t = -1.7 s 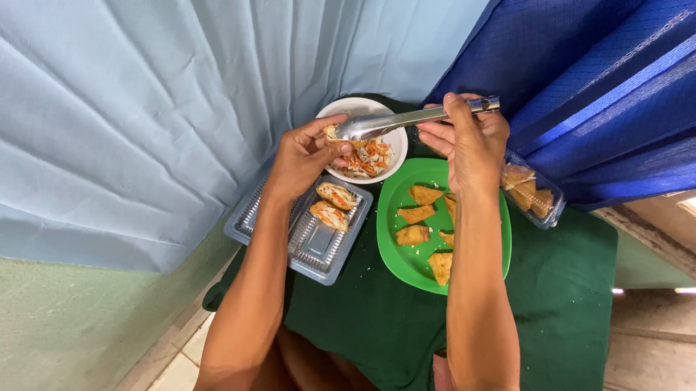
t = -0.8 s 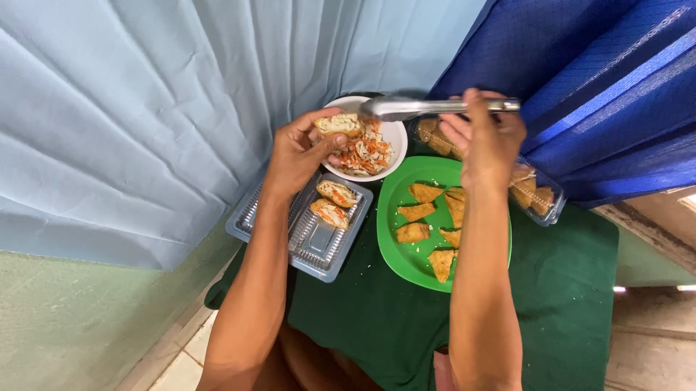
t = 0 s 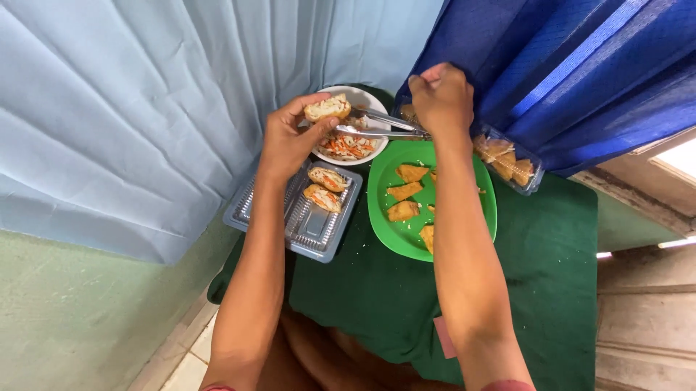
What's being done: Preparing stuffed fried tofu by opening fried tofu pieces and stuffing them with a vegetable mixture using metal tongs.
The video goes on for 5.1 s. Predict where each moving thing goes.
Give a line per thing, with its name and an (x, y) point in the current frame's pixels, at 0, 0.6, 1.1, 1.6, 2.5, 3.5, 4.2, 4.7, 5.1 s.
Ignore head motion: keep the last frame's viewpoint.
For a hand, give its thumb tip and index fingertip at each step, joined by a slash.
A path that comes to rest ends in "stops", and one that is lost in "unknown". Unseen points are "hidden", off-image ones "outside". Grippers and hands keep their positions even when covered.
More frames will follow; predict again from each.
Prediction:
stuffed fried tofu piece: (326, 109) (311, 178) (321, 214) (314, 212) (323, 209) stops
pink sponge: (445, 337) (570, 371) outside hidden hidden (387, 276) (416, 287) stops
left hand: (334, 124)/(331, 98) (320, 197)/(315, 167) (323, 235)/(320, 204) (312, 228)/(304, 189) (391, 332)/(383, 326) (380, 293)/(384, 271) (385, 280)/(394, 263) (392, 263)/(382, 290) (387, 266)/(377, 295)
right hand: (418, 80)/(423, 85) (363, 160)/(353, 157) (342, 197)/(336, 193) (351, 213)/(345, 210) (409, 323)/(412, 319) (402, 308)/(403, 263) (453, 266)/(437, 261) (442, 250)/(461, 275) (460, 253)/(473, 279)

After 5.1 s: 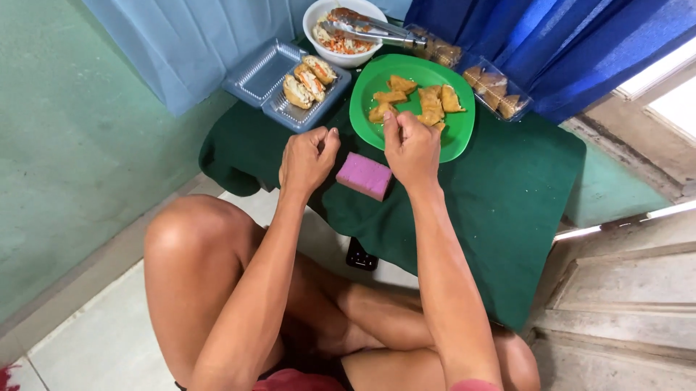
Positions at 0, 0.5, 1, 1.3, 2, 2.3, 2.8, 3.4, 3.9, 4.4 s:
oblong fried tofu piece: (380, 113) (380, 113) (380, 113) (380, 113) (380, 113) (380, 113) (380, 113) (380, 113) (380, 113) (378, 93)
left hand: (332, 131)/(320, 160) (327, 129)/(329, 149) (324, 131)/(330, 104) (379, 93)/(384, 50) (387, 54)/(395, 26) (387, 50)/(395, 43) (364, 65)/(374, 77) (390, 55)/(388, 70) (378, 89)/(387, 80) (369, 89)/(375, 82)
right hand: (390, 112)/(399, 142) (392, 114)/(386, 109) (386, 105)/(387, 103) (398, 67)/(398, 45) (406, 48)/(387, 16) (404, 46)/(413, 31) (414, 64)/(413, 63) (418, 74)/(428, 81) (419, 77)/(415, 70) (434, 78)/(430, 73)

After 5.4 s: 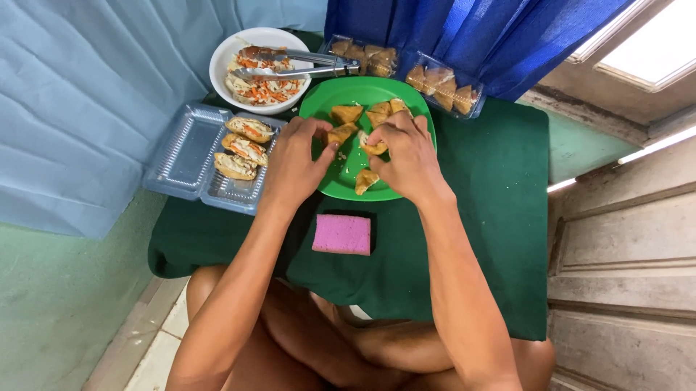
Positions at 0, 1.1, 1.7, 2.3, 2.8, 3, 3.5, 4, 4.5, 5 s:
oblong fried tofu piece: (339, 136) (338, 109) (359, 123) (360, 118) (366, 118) (361, 119) (362, 123) stops
triangular fried tofu piece: (373, 144) (369, 139) (359, 141) stops
left hand: (336, 146)/(329, 133) (330, 114)/(337, 94) (349, 131)/(361, 110) (353, 120)/(368, 101) (354, 137)/(366, 107) (350, 132)/(361, 108) (355, 127)/(359, 113) (353, 115)/(362, 105) (362, 117)/(370, 109) (361, 122)/(365, 108)
right hand: (371, 161)/(370, 143) (377, 142)/(370, 126) (371, 131)/(375, 113) (366, 126)/(375, 103) (373, 121)/(368, 112) (369, 126)/(371, 110) (371, 127)/(372, 111) (376, 123)/(374, 117) (372, 122)/(372, 122) (373, 121)/(369, 115)

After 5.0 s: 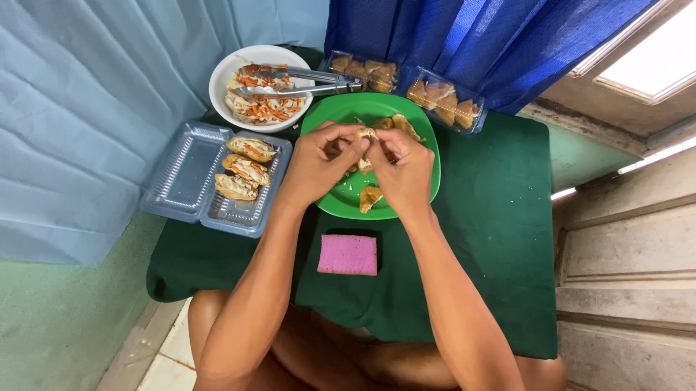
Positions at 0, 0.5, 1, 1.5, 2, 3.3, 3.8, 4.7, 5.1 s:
oblong fried tofu piece: (365, 147) (361, 149) (340, 124) (341, 133) (359, 131) (341, 132) (340, 131) (344, 134) (348, 133)
left hand: (359, 145)/(363, 130) (352, 146)/(355, 130) (335, 129)/(335, 107) (333, 133)/(340, 112) (348, 137)/(350, 117) (330, 129)/(335, 113) (336, 132)/(335, 118) (338, 129)/(338, 120) (337, 126)/(347, 119)
right hand: (372, 143)/(367, 138) (372, 145)/(368, 135) (347, 127)/(343, 119) (355, 129)/(351, 116) (363, 124)/(360, 117) (355, 132)/(355, 124) (349, 131)/(352, 122) (349, 130)/(350, 124) (349, 129)/(355, 119)

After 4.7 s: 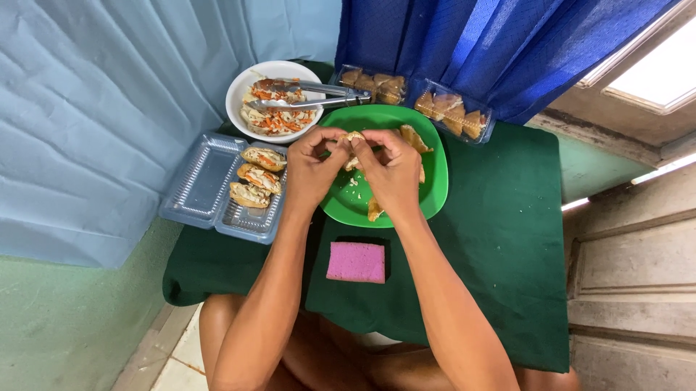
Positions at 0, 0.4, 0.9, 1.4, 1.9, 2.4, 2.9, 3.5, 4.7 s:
right hand: (357, 144)/(358, 137) (356, 143)/(363, 133) (360, 145)/(363, 133) (366, 140)/(366, 133) (368, 139)/(371, 125) (362, 145)/(366, 131) stops

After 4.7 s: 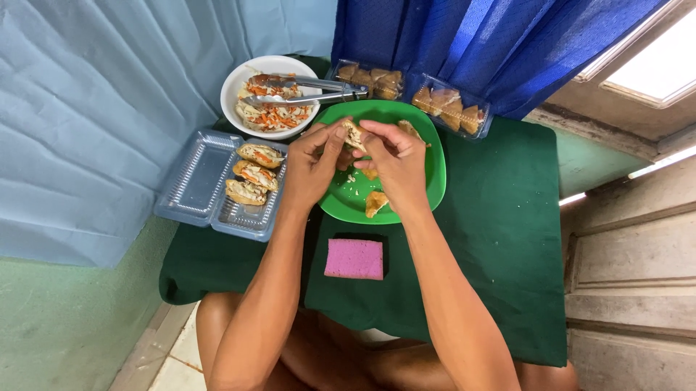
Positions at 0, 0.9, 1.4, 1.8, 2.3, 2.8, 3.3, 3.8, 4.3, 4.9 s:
oblong fried tofu piece: (352, 135) (353, 136) (356, 137) (357, 135) (360, 137) (358, 140) (356, 139) (364, 140) (364, 138) (371, 139)
left hand: (340, 130)/(349, 118) (341, 130)/(349, 118) (344, 133)/(352, 121) (338, 127)/(356, 122) (344, 129)/(360, 130) (340, 129)/(356, 121) (339, 128)/(355, 120) (351, 140)/(358, 122) (356, 144)/(358, 121) (364, 152)/(363, 124)
right hand: (364, 136)/(363, 122) (361, 135)/(363, 125) (358, 136)/(364, 126) (352, 135)/(361, 128) (353, 137)/(362, 129) (360, 138)/(362, 129) (360, 138)/(361, 128) (366, 133)/(365, 131) (371, 134)/(370, 124) (380, 138)/(380, 123)

